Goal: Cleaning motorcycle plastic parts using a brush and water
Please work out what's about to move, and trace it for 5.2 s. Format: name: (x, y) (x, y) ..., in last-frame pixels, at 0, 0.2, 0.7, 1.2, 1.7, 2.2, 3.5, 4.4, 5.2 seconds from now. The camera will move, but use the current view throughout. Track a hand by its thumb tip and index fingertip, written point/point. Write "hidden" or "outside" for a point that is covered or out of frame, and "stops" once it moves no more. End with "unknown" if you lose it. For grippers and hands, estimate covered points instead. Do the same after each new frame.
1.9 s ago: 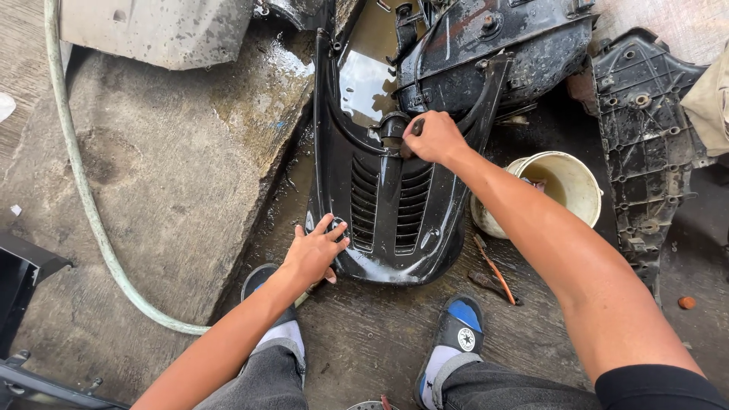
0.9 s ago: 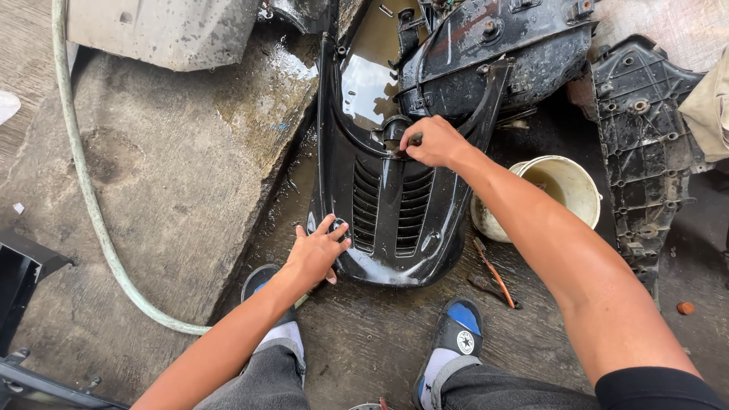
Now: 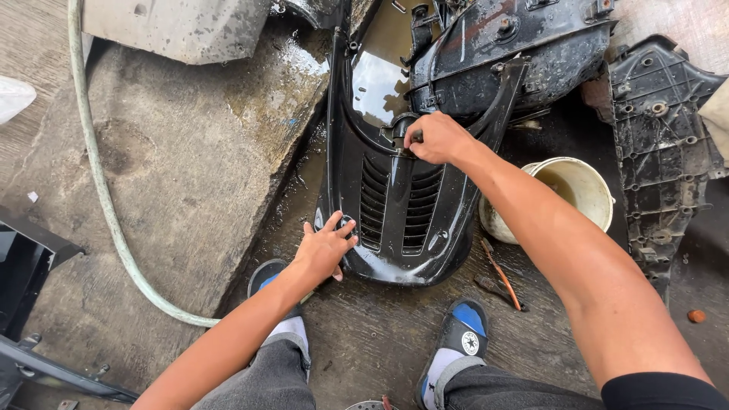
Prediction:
dark-handled paintbrush: (412, 140) (398, 144) (430, 131) (431, 130) (427, 134) (456, 165) (468, 162) (471, 159) (495, 148)
left hand: (335, 281)/(353, 241) (336, 280)/(353, 240) (336, 280)/(354, 240) (337, 279)/(354, 239) (337, 277)/(355, 238) (340, 273)/(356, 237) (337, 276)/(355, 236) (338, 276)/(355, 236) (362, 233)/(348, 215)
right hand: (409, 149)/(405, 149) (398, 151)/(393, 151) (427, 138)/(421, 140) (431, 138)/(425, 139) (427, 141)/(423, 142) (454, 173)/(446, 171) (464, 170)/(460, 168) (469, 167)/(464, 166) (488, 154)/(485, 153)

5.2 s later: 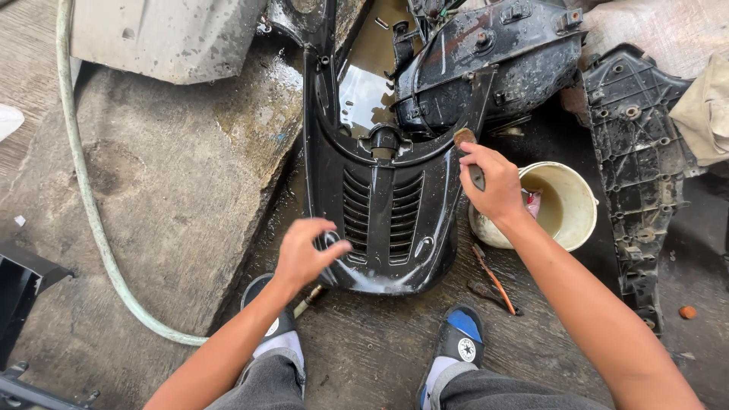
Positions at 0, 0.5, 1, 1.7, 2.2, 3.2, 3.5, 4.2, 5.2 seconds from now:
black vented motorcycle fairing: (380, 205) (380, 203) (365, 187) (371, 188) (364, 180) stops
dark-handled paintbrush: (472, 159) (474, 172) (514, 187) (454, 217) (451, 215) (422, 207) (440, 206) (439, 202) (426, 207)
left hand: (346, 247)/(333, 229) (331, 216)/(309, 187) (297, 195)/(282, 152) (330, 193)/(333, 151) (317, 199)/(332, 158) stops
right hand: (466, 166)/(463, 165) (470, 178)/(469, 168) (514, 185)/(510, 179) (448, 220)/(450, 213) (450, 218)/(449, 209) (418, 215)/(422, 201) (435, 214)/(439, 205) (436, 212)/(439, 203) (423, 226)/(424, 216)

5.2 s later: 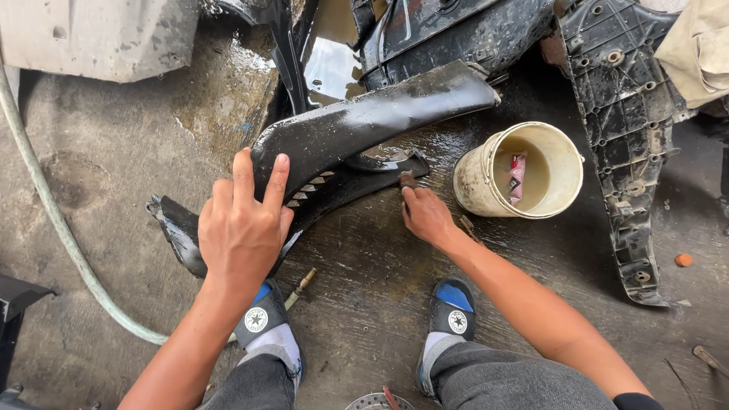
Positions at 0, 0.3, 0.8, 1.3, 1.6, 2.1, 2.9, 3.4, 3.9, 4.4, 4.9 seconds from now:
dark-handled paintbrush: (407, 186) (406, 187) (399, 174) (398, 173) (390, 182) (377, 168) (366, 173) (367, 174) (386, 178) (380, 178) (417, 173)
left hand: (273, 195)/(282, 151) (273, 197)/(282, 151) (273, 196)/(280, 152) (263, 206)/(271, 162) (263, 207)/(273, 162) (265, 206)/(272, 161) (263, 209)/(271, 163) (262, 210)/(264, 163) (262, 207)/(271, 161) (268, 201)/(273, 157) (269, 199)/(276, 156)
right hand: (405, 206)/(405, 195) (407, 200)/(406, 188) (397, 182)/(395, 172) (396, 171)/(395, 171) (387, 179)/(383, 175) (380, 165)/(378, 161) (375, 167)/(372, 167) (380, 178)/(373, 177) (386, 178)/(384, 176) (385, 180)/(384, 175) (420, 179)/(424, 172)

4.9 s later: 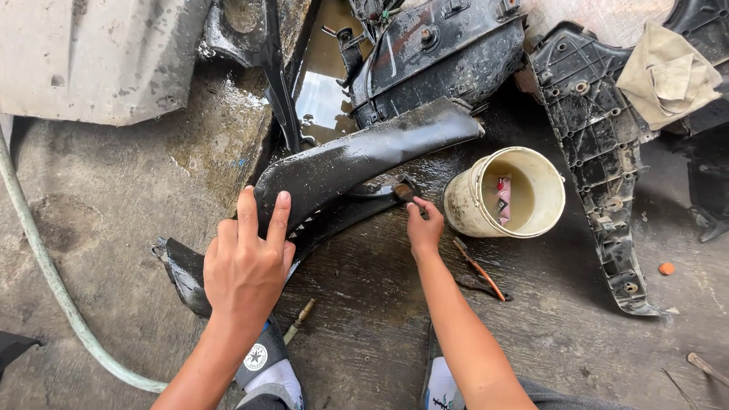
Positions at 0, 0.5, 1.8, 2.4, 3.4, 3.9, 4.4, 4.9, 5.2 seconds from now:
black vented motorcycle fairing: (313, 202) (315, 202) (321, 200) (327, 196) (299, 196) (299, 196) (299, 196) (299, 196) (322, 190)
dark-handled paintbrush: (412, 199) (428, 203) (413, 201) (414, 222) stops
orange toothbrush: (480, 269) (480, 269) (480, 269) (480, 269) (480, 269) (480, 269) (480, 269) (481, 252) (476, 257)
left hand: (276, 230)/(284, 190) (275, 230)/(284, 189) (274, 229)/(284, 187) (294, 251)/(272, 198) unknown
right hand: (415, 204)/(418, 197) (432, 206)/(433, 200) (418, 212)/(416, 197) (482, 260)/(477, 237) (542, 307)/(535, 285) (536, 307)/(530, 286) (531, 303)/(524, 284) (487, 273)/(495, 264) (488, 271)/(493, 269)

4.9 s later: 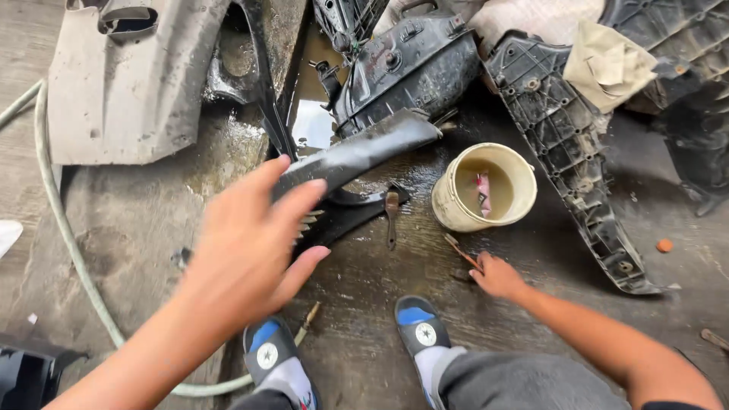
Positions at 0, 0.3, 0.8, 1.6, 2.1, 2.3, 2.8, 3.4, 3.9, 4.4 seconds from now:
black vented motorcycle fairing: (325, 199) (313, 202) stops
orange toothbrush: (466, 255) (460, 259) (397, 229) (403, 202) (406, 213) (399, 201) (393, 201) (396, 200) (396, 203) (387, 222)
left hand: (299, 245)/(318, 188) (302, 222)/(326, 164) (299, 210)/(314, 162) (293, 200)/(318, 167) (290, 200)/(314, 164) stops
right hand: (475, 275)/(482, 266) (474, 272)/(479, 270) (414, 232)/(411, 231) (414, 218)/(411, 221) (414, 224)/(411, 227) (409, 217)/(404, 220) (408, 210)/(408, 214) (408, 210)/(407, 214) (401, 215)/(398, 215) (396, 235)/(397, 232)

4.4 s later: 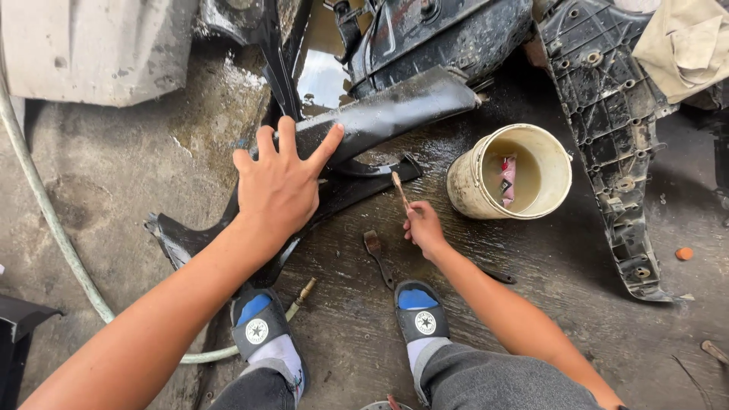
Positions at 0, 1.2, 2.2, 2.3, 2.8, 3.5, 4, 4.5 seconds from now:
black vented motorcycle fairing: (326, 177) (344, 196) (346, 194) stops
orange toothbrush: (403, 196) (374, 192) (375, 197) (367, 192) (368, 182) (369, 181) (370, 186) (377, 179)
left hand: (306, 167)/(336, 124) (331, 191)/(361, 131) (334, 189)/(362, 129) stops
right hand: (411, 210)/(411, 207) (385, 208)/(382, 201) (377, 211)/(375, 205) (373, 210)/(370, 204) (375, 196)/(372, 191) (375, 191)/(373, 184) (378, 194)/(374, 190) (389, 191)/(382, 178)

